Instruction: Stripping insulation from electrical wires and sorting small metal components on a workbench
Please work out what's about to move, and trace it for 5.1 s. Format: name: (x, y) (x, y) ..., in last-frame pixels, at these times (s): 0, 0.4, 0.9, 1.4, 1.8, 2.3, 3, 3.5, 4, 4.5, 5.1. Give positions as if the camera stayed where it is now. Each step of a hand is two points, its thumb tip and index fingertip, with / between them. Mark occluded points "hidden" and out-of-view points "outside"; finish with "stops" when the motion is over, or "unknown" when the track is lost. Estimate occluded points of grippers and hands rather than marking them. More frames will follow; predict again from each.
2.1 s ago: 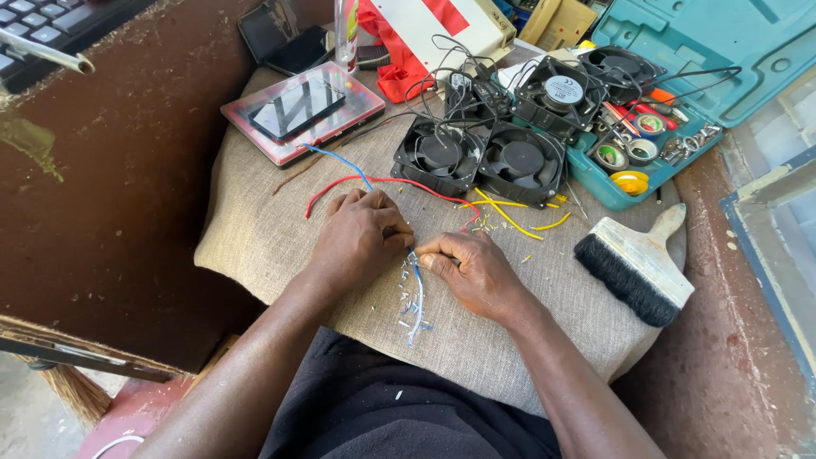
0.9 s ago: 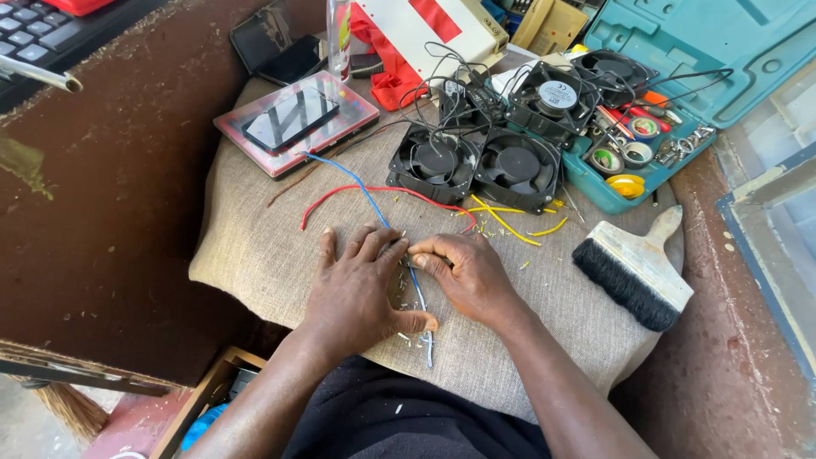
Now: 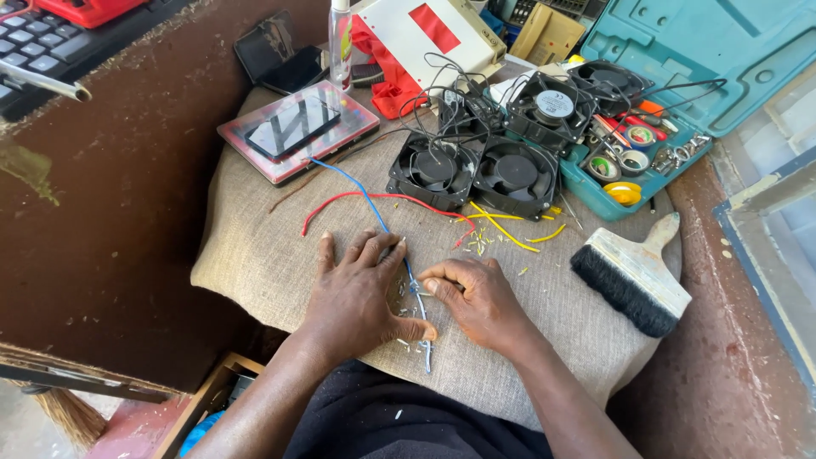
small metal razor blade: (418, 287) (411, 266) (414, 288) (409, 268) (413, 288) (411, 273) (417, 282) (411, 272) (416, 282) (426, 308) (419, 285)
right hand: (426, 275)/(416, 282) (416, 257)/(407, 260) (423, 276)/(414, 281) (417, 260)/(407, 262) (424, 274)/(412, 278) (421, 263)/(409, 262) (427, 270)/(418, 278) (419, 264)/(410, 266) (423, 271)/(413, 276) (433, 294)/(425, 304) (428, 274)/(418, 281)

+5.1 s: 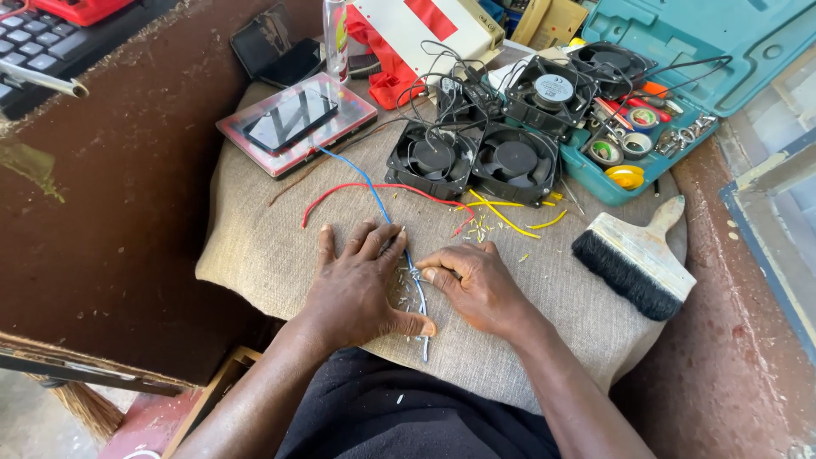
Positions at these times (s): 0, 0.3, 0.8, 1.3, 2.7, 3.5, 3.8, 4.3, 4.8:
small metal razor blade: (417, 274) (421, 283) (415, 273) (430, 293) (413, 261) (415, 263) (416, 272) (418, 278) (431, 292)
right hand: (426, 263)/(416, 270) (427, 272)/(419, 278) (424, 264)/(413, 267) (436, 278)/(420, 280) (420, 252)/(407, 257) (421, 256)/(411, 262) (425, 261)/(413, 267) (425, 269)/(417, 272) (442, 280)/(427, 286)

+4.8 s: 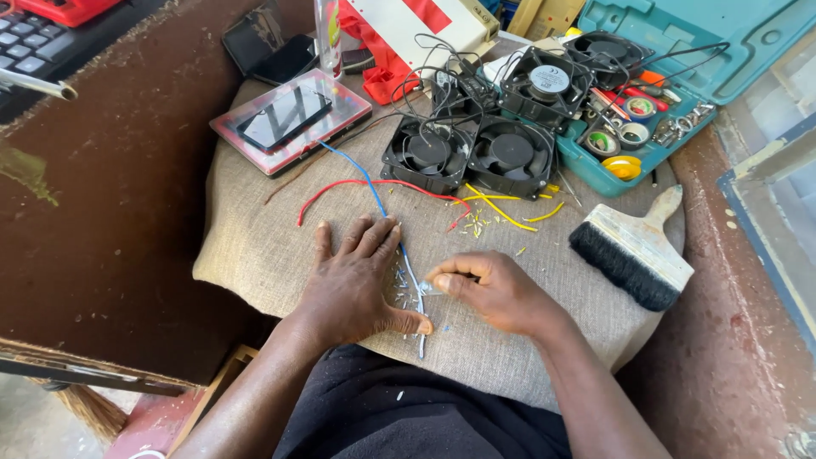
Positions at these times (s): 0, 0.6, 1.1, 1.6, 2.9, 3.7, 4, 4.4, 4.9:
small metal razor blade: (428, 287) (416, 272) (413, 269) (421, 274) (426, 275) (416, 278) (423, 279) (421, 278) (411, 270)
right hand: (439, 275)/(424, 281) (424, 263)/(410, 262) (421, 260)/(410, 259) (427, 264)/(415, 266) (435, 265)/(420, 267) (423, 266)/(416, 279) (428, 266)/(419, 271) (427, 267)/(418, 272) (418, 260)/(409, 261)

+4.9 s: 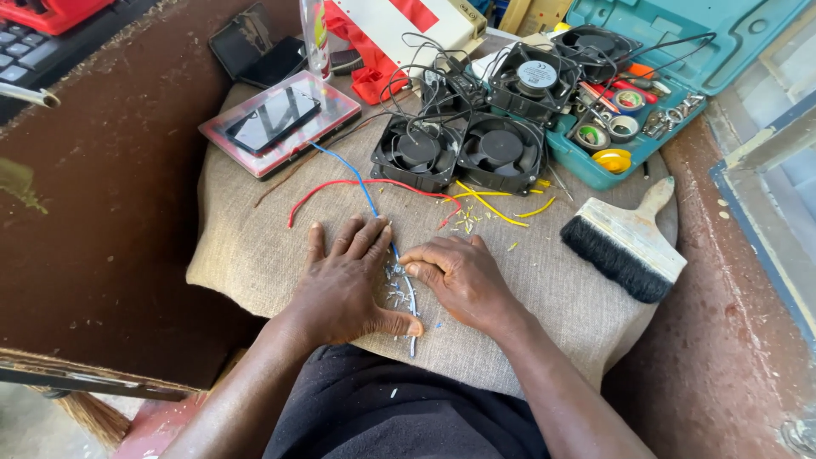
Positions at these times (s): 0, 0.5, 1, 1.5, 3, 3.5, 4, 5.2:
small metal razor blade: (400, 269) (404, 272) (416, 296) (434, 263) (414, 289) (402, 293) (413, 309) (408, 293)
left hand: (429, 335)/(388, 232) (430, 331)/(389, 233) (428, 332)/(388, 233) (421, 305)/(390, 237) (409, 278)/(405, 281) (404, 277)/(405, 279) (403, 269)/(401, 279) (403, 270)/(402, 279)
right hand: (406, 259)/(398, 260) (411, 264)/(401, 264) (420, 285)/(412, 290) (444, 257)/(434, 257) (422, 294)/(416, 282) (414, 283)/(401, 284) (428, 295)/(414, 308) (417, 284)/(406, 296)

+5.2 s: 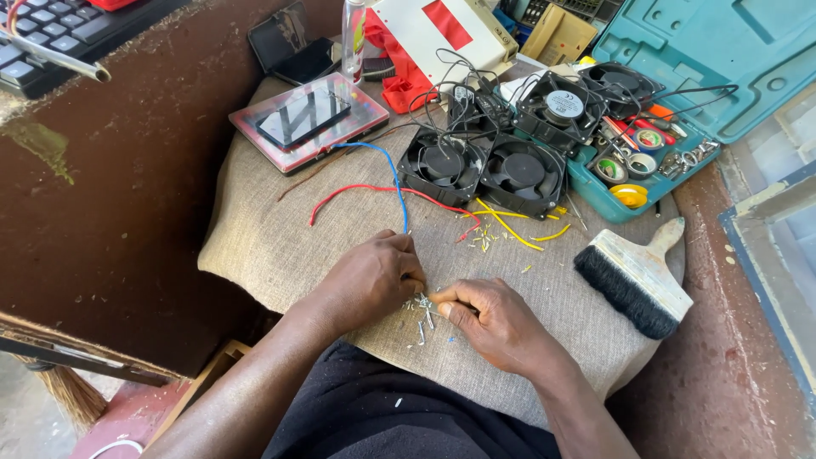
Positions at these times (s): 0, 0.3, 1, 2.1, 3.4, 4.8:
blue insulated wire: (405, 219) (405, 220) (406, 221) (404, 221) (404, 226) (382, 205)
small metal razor blade: (430, 305) (444, 324) (427, 322) (417, 304) (476, 266) (463, 253)
left hand: (424, 280)/(420, 289) (420, 286)/(419, 291) (420, 290)/(419, 292) (418, 289)/(419, 294) (390, 280)/(425, 273) (365, 214)/(376, 213)
right hand: (440, 297)/(427, 307) (462, 323)/(445, 321) (440, 324)/(424, 318) (431, 308)/(420, 298) (485, 291)/(485, 257) (469, 269)/(469, 258)

